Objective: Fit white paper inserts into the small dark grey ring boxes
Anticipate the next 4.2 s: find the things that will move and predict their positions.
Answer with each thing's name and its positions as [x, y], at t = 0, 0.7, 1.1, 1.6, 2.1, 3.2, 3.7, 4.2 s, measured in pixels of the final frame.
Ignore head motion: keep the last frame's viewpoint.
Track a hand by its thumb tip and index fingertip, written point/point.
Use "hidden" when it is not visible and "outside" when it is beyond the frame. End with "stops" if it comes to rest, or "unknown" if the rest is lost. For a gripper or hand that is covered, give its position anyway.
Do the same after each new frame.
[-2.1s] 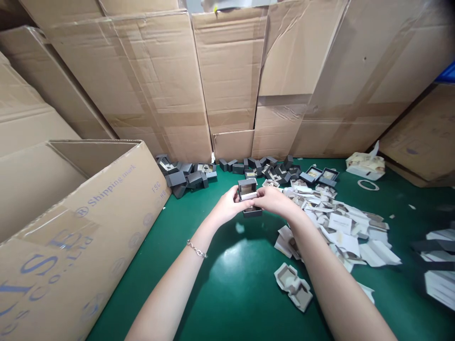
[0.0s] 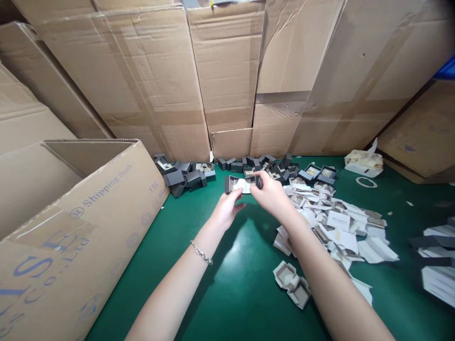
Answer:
dark grey hinged ring box: [242, 185] [248, 201] [244, 195] [243, 193] [240, 193] [237, 195] stops
left hand: [244, 189]/[244, 186] [254, 207]/[254, 208] [247, 202]/[250, 198] [247, 199]/[249, 194] [244, 187]/[240, 185] [242, 187]/[238, 189] [237, 187]/[235, 190] [234, 188]/[231, 179]
right hand: [253, 187]/[251, 176] [252, 190]/[238, 184] [247, 194]/[246, 177] [251, 199]/[244, 196] [249, 196]/[243, 194] [246, 199]/[243, 192] [244, 200]/[240, 194] [245, 196]/[242, 190]

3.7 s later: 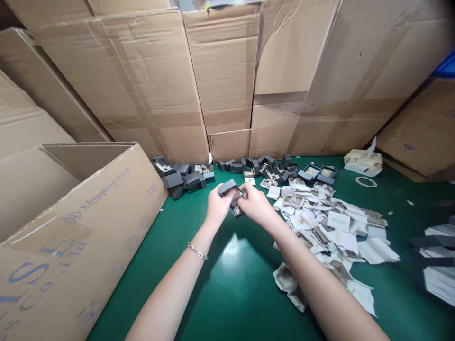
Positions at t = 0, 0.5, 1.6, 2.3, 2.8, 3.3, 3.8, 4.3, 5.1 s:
dark grey hinged ring box: [233, 196] [233, 195] [231, 202] [231, 207] [232, 213] stops
folded white paper insert: hidden hidden hidden [287, 194] [266, 188] [245, 185] [240, 184] [242, 186] [238, 186]
left hand: [236, 188]/[234, 192] [233, 190]/[230, 180] [233, 195]/[236, 192] unknown
right hand: [243, 201]/[239, 195] [244, 198]/[241, 192] [272, 190]/[269, 189] [294, 206]/[287, 203] [270, 197]/[267, 195] [250, 187]/[245, 184] [240, 195]/[237, 173] [245, 194]/[238, 179] [238, 199]/[235, 178]

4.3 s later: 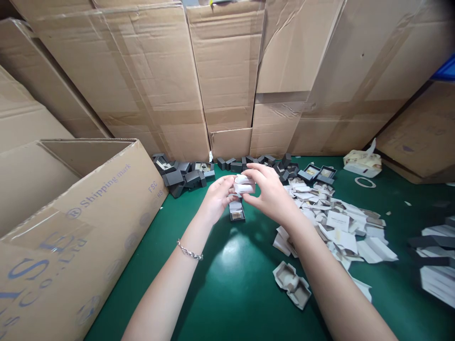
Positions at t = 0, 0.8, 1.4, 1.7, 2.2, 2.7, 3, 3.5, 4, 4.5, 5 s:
left hand: [235, 178]/[238, 178] [242, 182]/[242, 181] [245, 192]/[237, 168] [244, 189]/[242, 170] [234, 186]/[239, 178] [243, 185]/[244, 188] [244, 187]/[247, 190] [238, 181]/[241, 182] [239, 184]/[241, 175] [247, 188]/[247, 177] [245, 191]/[247, 178]
right hand: [247, 193]/[240, 178] [240, 197]/[236, 176] [244, 182]/[241, 190] [250, 181]/[245, 184] [245, 184]/[239, 187] [244, 184]/[243, 186] [244, 181]/[246, 186] [242, 183]/[242, 183] [251, 178]/[247, 180] [253, 178]/[247, 179] [248, 180]/[242, 176]

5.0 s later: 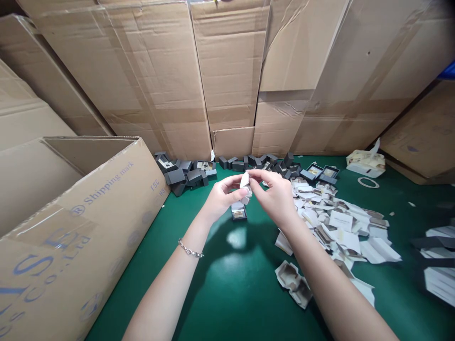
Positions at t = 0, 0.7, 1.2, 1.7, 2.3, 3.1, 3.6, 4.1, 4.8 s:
folded white paper insert: [245, 186] [232, 176] [237, 179] [238, 185] [236, 177] [251, 175] [244, 187] [236, 183] [240, 191]
left hand: [248, 190]/[250, 177] [225, 172]/[235, 169] [232, 183]/[238, 171] [239, 196]/[239, 177] [232, 178]/[237, 174] [249, 181]/[252, 176] [246, 202]/[245, 173] [231, 184]/[238, 173] [226, 172]/[246, 185]
right hand: [251, 179]/[245, 175] [232, 191]/[240, 178] [237, 188]/[238, 179] [240, 195]/[235, 179] [240, 191]/[243, 161] [246, 182]/[250, 172] [238, 187]/[237, 191] [238, 180]/[239, 196] [238, 200]/[234, 184]

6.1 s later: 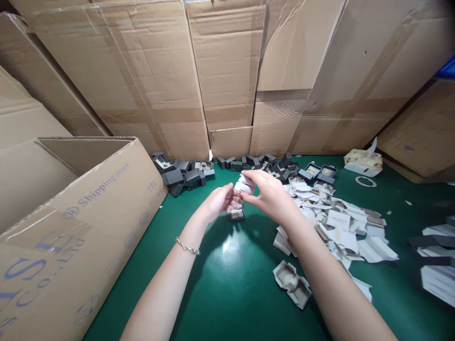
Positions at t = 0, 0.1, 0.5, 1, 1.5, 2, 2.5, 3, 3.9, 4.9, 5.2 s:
dark grey hinged ring box: [237, 210] [236, 207] [236, 200] [235, 194] [242, 182] [239, 183] [238, 182] [240, 183] [240, 184] [262, 186] [255, 189]
folded white paper insert: [244, 185] [248, 182] [248, 182] [246, 182] [252, 171] [245, 174] [244, 175] [243, 176] hidden [260, 194] [258, 198]
left hand: [236, 184]/[241, 199] [243, 196]/[238, 213] [247, 208]/[233, 201] [237, 198]/[228, 187] [246, 191]/[240, 172] [244, 189]/[241, 172] [245, 190]/[223, 166] [247, 192]/[222, 168] [249, 195]/[225, 169] [255, 194]/[247, 179] [255, 193]/[253, 193]
right hand: [243, 191]/[238, 175] [247, 188]/[242, 173] [247, 188]/[243, 173] [244, 188]/[243, 173] [248, 177]/[253, 162] [242, 181]/[245, 165] [243, 182]/[238, 168] [245, 184]/[236, 171] [245, 183]/[232, 173] [270, 177]/[262, 171] [260, 181]/[254, 168]

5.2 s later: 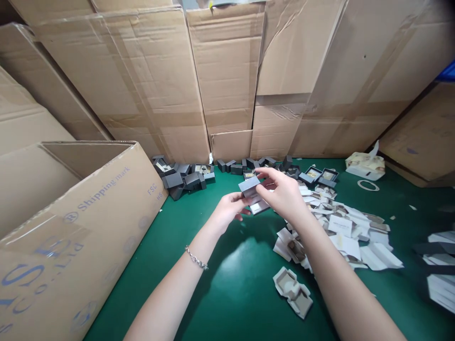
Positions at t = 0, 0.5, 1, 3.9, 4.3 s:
dark grey hinged ring box: [254, 194] [243, 188] [242, 191] [245, 194] [250, 202]
folded white paper insert: [257, 203] hidden hidden [245, 197] [251, 204]
small flat white lid insert: hidden hidden hidden [296, 188] [249, 192]
left hand: [254, 198]/[253, 198] [246, 190]/[245, 185] [246, 191]/[247, 187] [242, 193]/[244, 200] [248, 197]/[244, 208]
right hand: [260, 185]/[254, 172] [247, 186]/[246, 179] [247, 186]/[246, 182] [310, 177]/[306, 181] [262, 191]/[257, 191]

